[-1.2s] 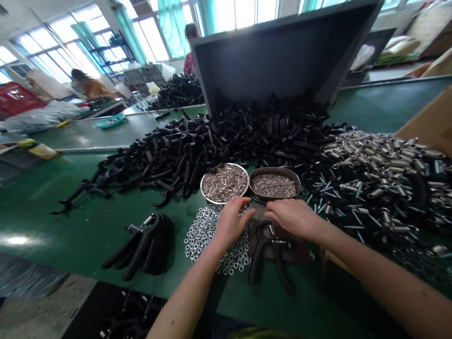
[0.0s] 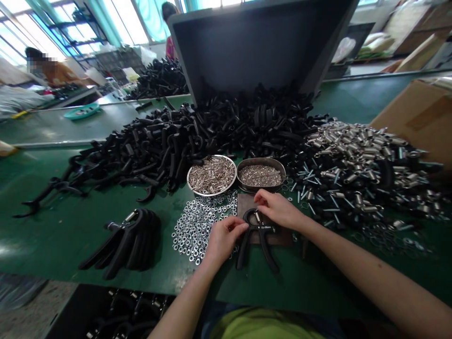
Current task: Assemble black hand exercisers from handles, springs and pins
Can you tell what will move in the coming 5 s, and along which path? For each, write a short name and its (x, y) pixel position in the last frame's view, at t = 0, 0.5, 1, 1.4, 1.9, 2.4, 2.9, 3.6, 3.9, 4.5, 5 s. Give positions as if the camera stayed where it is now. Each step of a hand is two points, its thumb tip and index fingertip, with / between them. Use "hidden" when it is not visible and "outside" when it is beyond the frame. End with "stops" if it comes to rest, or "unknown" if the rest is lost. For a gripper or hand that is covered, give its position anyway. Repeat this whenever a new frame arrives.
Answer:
black hand exerciser: (257, 235) (259, 234) (262, 233) (260, 234) (259, 234) (256, 226) (261, 229) (261, 229) (261, 229) (261, 229) (268, 232)
wooden-handled hammer: (305, 248) (305, 248) (324, 228) (325, 240) (307, 254) (305, 236) stops
left hand: (246, 225)/(246, 228) (254, 225)/(253, 229) (257, 229)/(257, 231) (249, 238)/(246, 225) (246, 239)/(246, 229) (268, 241)/(265, 229) (256, 195)/(258, 192) (256, 178)/(256, 177) (252, 176)/(252, 177) (253, 173)/(251, 176) (266, 223)/(261, 223)
right hand: (262, 205)/(255, 203) (291, 225)/(286, 217) (310, 222)/(297, 209) (316, 231)/(304, 226) (294, 246)/(281, 229) (298, 204)/(291, 203) (267, 182)/(266, 183) (268, 208)/(267, 208) (267, 207)/(266, 208) stops

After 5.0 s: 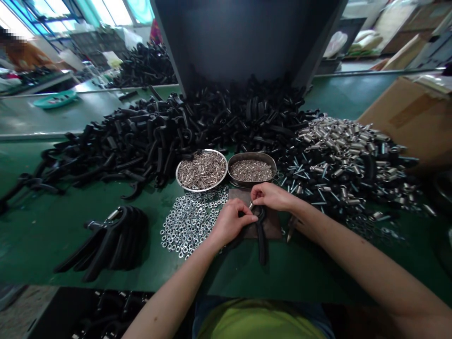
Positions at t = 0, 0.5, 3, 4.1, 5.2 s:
black hand exerciser: (258, 226) (258, 227) (90, 241) (84, 278) hidden
wooden-handled hammer: (300, 230) (325, 243) (348, 258) stops
stack of black hand exercisers: (111, 241) (111, 241) (111, 241) (78, 253) outside
left hand: (256, 218)/(251, 218) (257, 218)/(253, 218) (81, 231)/(88, 237) (104, 291)/(109, 264) outside
right hand: (254, 203)/(253, 203) (312, 241)/(314, 234) unknown

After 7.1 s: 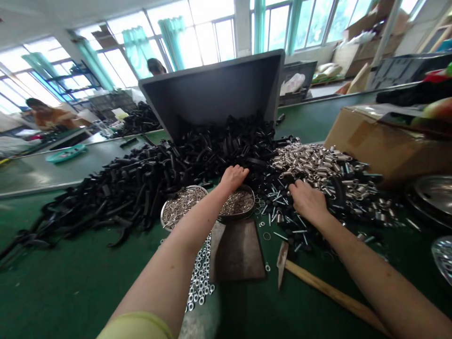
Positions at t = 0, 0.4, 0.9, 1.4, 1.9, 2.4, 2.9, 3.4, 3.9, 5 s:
black handle with adjuster slot: hidden (214, 166) (178, 267) (184, 284) (203, 320) (222, 327) (221, 322) (225, 305) (225, 307) (214, 293)
silver coil spring: hidden (306, 187) (299, 200) (234, 286) (224, 295) (224, 299) (232, 284) (226, 266) (236, 274) (206, 256)
left hand: (242, 175)/(245, 177) (212, 171)/(216, 164) (176, 271)/(185, 262) (200, 280)/(200, 273) (220, 309)/(220, 298) (241, 313)/(235, 301) (239, 313)/(235, 308) (221, 263)/(238, 286) (236, 286)/(239, 295) (210, 264)/(214, 277)
right hand: (297, 197)/(290, 194) (303, 184)/(306, 184) (293, 190)/(298, 189) (230, 294)/(231, 284) (225, 298)/(226, 282) (230, 300)/(218, 301) (264, 243)/(263, 245) (231, 275)/(232, 278) (256, 226)/(256, 226) (221, 285)/(211, 282)

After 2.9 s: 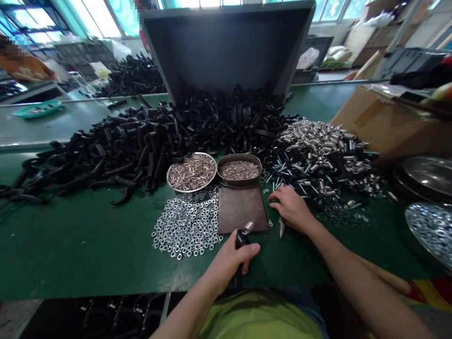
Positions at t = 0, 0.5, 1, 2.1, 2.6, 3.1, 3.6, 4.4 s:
black handle with adjuster slot: (240, 252) (241, 242) (243, 243) (232, 233) (227, 227) (226, 221) (227, 212) (234, 216)
silver coil spring: (249, 227) (242, 215) (251, 220) (224, 206) (217, 203) (217, 203) (230, 200) (237, 203)
left hand: (257, 244)/(250, 245) (238, 211)/(252, 230) (254, 226)/(253, 236) (227, 212)/(231, 222) (223, 210)/(226, 217) (224, 210)/(226, 216) (240, 219)/(224, 208) (241, 226)/(231, 210)
right hand: (271, 202)/(270, 204) (247, 220)/(247, 223) (267, 187)/(265, 188) (243, 224)/(232, 222) (236, 220)/(231, 209) (235, 220)/(232, 210) (226, 199)/(231, 206) (229, 194)/(232, 197)

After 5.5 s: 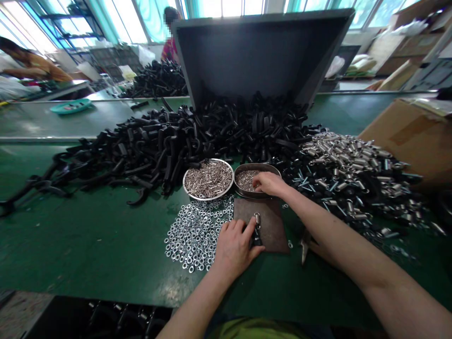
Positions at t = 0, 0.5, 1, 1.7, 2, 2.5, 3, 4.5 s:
wooden-handled hammer: (318, 250) (318, 250) (318, 250) (338, 263) (346, 268) (321, 258) (335, 261) (371, 280)
black handle with adjuster slot: (254, 236) (244, 226) (250, 240) (257, 239) (255, 236) (255, 237) (255, 234) (277, 252)
silver coil spring: (258, 219) (257, 218) (251, 214) (263, 221) (264, 222) (264, 222) (264, 222) (273, 218)
adjusting screw with black knob: (258, 242) (249, 232) (239, 221) (254, 237) (260, 243) (260, 245) (260, 241) hidden
left hand: (262, 248)/(256, 218) (257, 227)/(246, 212) (236, 216)/(251, 225) (263, 251)/(260, 223) (262, 250)/(254, 226) (263, 250)/(254, 228) (263, 250)/(253, 227) (212, 233)/(211, 212)
right hand: (257, 190)/(254, 187) (268, 179)/(264, 180) (260, 220)/(258, 223) (273, 226)/(270, 225) (333, 264)/(338, 259) (296, 241)/(281, 227) (308, 243)/(299, 225) (281, 229)/(272, 227)

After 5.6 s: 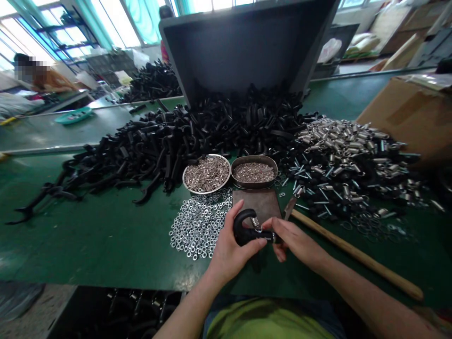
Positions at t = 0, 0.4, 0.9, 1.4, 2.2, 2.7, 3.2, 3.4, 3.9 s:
wooden-handled hammer: (351, 250) (351, 250) (351, 250) (351, 250) (351, 250) (351, 250) (347, 244) (307, 220) (312, 233)
black handle with adjuster slot: (272, 239) (265, 244) (261, 245) (257, 243) stops
silver coil spring: (255, 222) (254, 224) (255, 214) (249, 214) stops
adjusting screw with black knob: (277, 238) (273, 234) (268, 230) (264, 225) stops
black hooked handle: (240, 231) (238, 237) (245, 222) (236, 234) (236, 234) (240, 224) (241, 221) (240, 221) (237, 229)
left hand: (263, 242)/(241, 203) (262, 252)/(241, 215) (259, 231)/(251, 204) (207, 182)/(210, 183) (235, 225)/(237, 224) (243, 221)/(244, 224) (248, 226)/(248, 228) (244, 232)/(250, 223) (241, 233)/(239, 221)
right hand: (269, 219)/(259, 233) (249, 230)/(254, 237) (252, 218)/(260, 222) (216, 177)/(216, 178) (252, 203)/(248, 203) (247, 210)/(246, 206) (314, 225)/(309, 218) (298, 211)/(289, 197) (307, 226)/(301, 216)

